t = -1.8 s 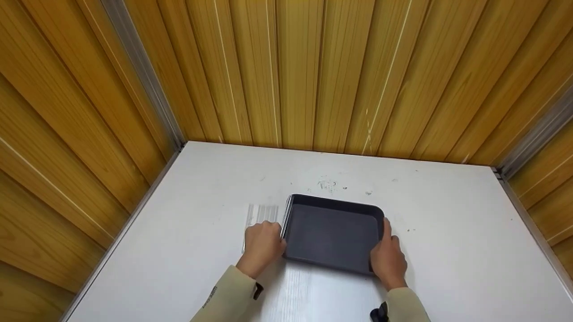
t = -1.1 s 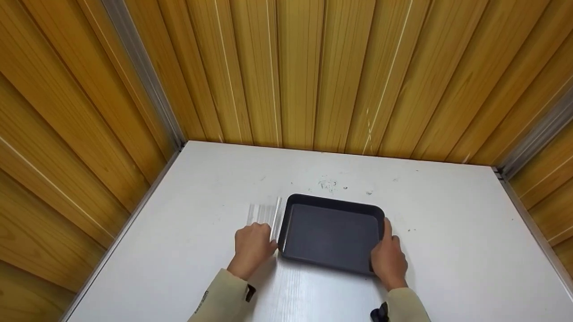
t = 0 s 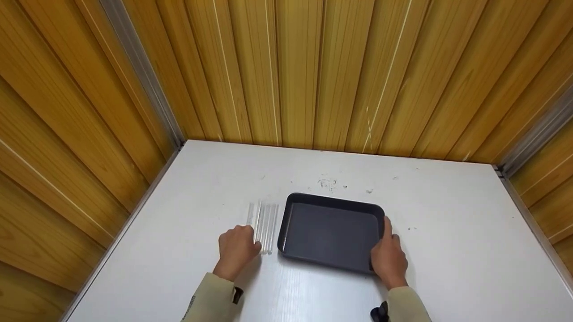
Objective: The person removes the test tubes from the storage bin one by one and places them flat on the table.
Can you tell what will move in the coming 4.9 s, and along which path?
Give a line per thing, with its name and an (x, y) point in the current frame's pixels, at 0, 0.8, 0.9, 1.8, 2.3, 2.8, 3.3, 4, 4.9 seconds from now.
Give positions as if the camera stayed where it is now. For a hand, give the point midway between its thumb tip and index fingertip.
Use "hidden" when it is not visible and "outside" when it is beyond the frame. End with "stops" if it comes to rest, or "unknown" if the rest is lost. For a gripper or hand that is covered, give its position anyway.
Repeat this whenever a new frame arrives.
left hand: (258, 246) (254, 245) (254, 245) (256, 244) (264, 241) (270, 237) (281, 236) (292, 240) (290, 239)

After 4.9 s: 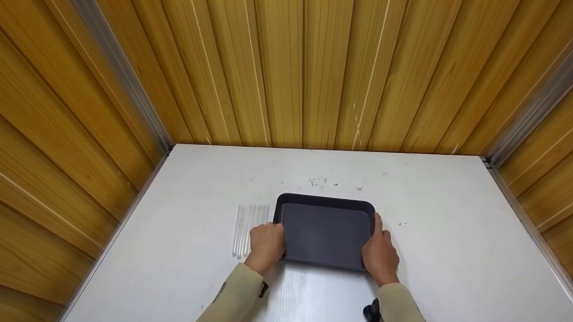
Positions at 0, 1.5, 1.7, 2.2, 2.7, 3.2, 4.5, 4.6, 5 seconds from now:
clear glass test tube: (282, 224) (291, 232) (288, 229) (276, 223) (267, 223) (255, 227) (232, 230) stops
left hand: (281, 240) (284, 244) (282, 244) (272, 242) (264, 243) (254, 245) (234, 245) stops

